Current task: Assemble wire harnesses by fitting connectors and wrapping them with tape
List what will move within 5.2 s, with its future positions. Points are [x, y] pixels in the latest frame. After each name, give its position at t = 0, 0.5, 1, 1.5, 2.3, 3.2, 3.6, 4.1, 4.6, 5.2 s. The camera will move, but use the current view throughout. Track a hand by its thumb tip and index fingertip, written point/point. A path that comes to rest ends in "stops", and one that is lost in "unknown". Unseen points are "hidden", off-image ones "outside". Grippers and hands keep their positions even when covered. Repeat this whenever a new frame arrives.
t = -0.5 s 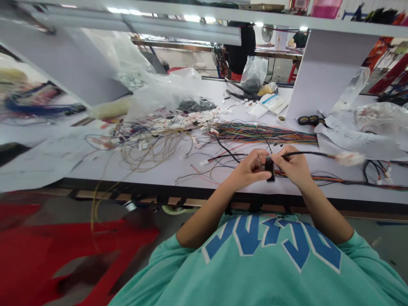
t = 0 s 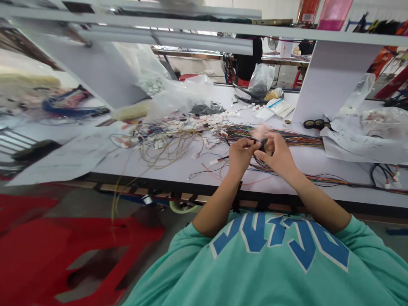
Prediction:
black tape roll: [265, 146] [255, 152] [240, 170] [241, 157] [246, 155] [244, 171] [263, 157] [256, 173] [268, 161] [268, 160]
multicolored wire harness with white connectors: [256, 149] [239, 152] [236, 151] [248, 144] [249, 148] [244, 152] [249, 159] [250, 149] [252, 155] [256, 159]
left hand: [258, 144]/[252, 151] [237, 149]/[239, 151] [237, 147]/[237, 152] [251, 142]/[249, 148] [252, 146]/[249, 150] [253, 149]/[249, 158] [251, 158]/[254, 161] [254, 146]/[251, 154] [255, 152]/[250, 162] [260, 158]/[257, 165]
right hand: [252, 153]/[260, 142] [248, 153]/[245, 147] [253, 171]/[234, 171] [239, 172]/[231, 171] [251, 151]/[246, 150] [249, 183]/[246, 187] [260, 163]/[257, 155] [263, 167]/[251, 163] [263, 167]/[260, 158] [265, 162]/[257, 158]

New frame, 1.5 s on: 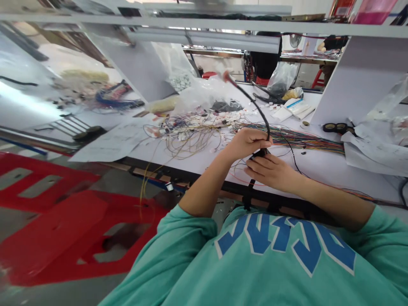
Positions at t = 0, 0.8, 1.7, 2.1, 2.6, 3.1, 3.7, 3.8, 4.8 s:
black tape roll: [259, 156] [263, 155] [261, 171] [280, 159] [272, 174] [284, 164] [284, 162] [282, 161] [327, 150]
multicolored wire harness with white connectors: [267, 144] [268, 148] [262, 152] [266, 160] [268, 149] [269, 155] [271, 160] [271, 160] [275, 162]
left hand: [271, 143]/[267, 148] [272, 147]/[267, 151] [272, 150]/[266, 159] [269, 158]/[270, 162] [273, 146]/[267, 155] [272, 153]/[266, 162] [276, 159]/[272, 166] [276, 159]/[273, 165] [274, 155]/[277, 151]
right hand: [256, 171]/[247, 170] [268, 151]/[263, 150] [265, 184]/[261, 187] [276, 164]/[273, 155] [280, 169]/[267, 164] [278, 169]/[276, 159] [280, 164]/[272, 159] [280, 164]/[273, 159] [316, 147]/[313, 143]

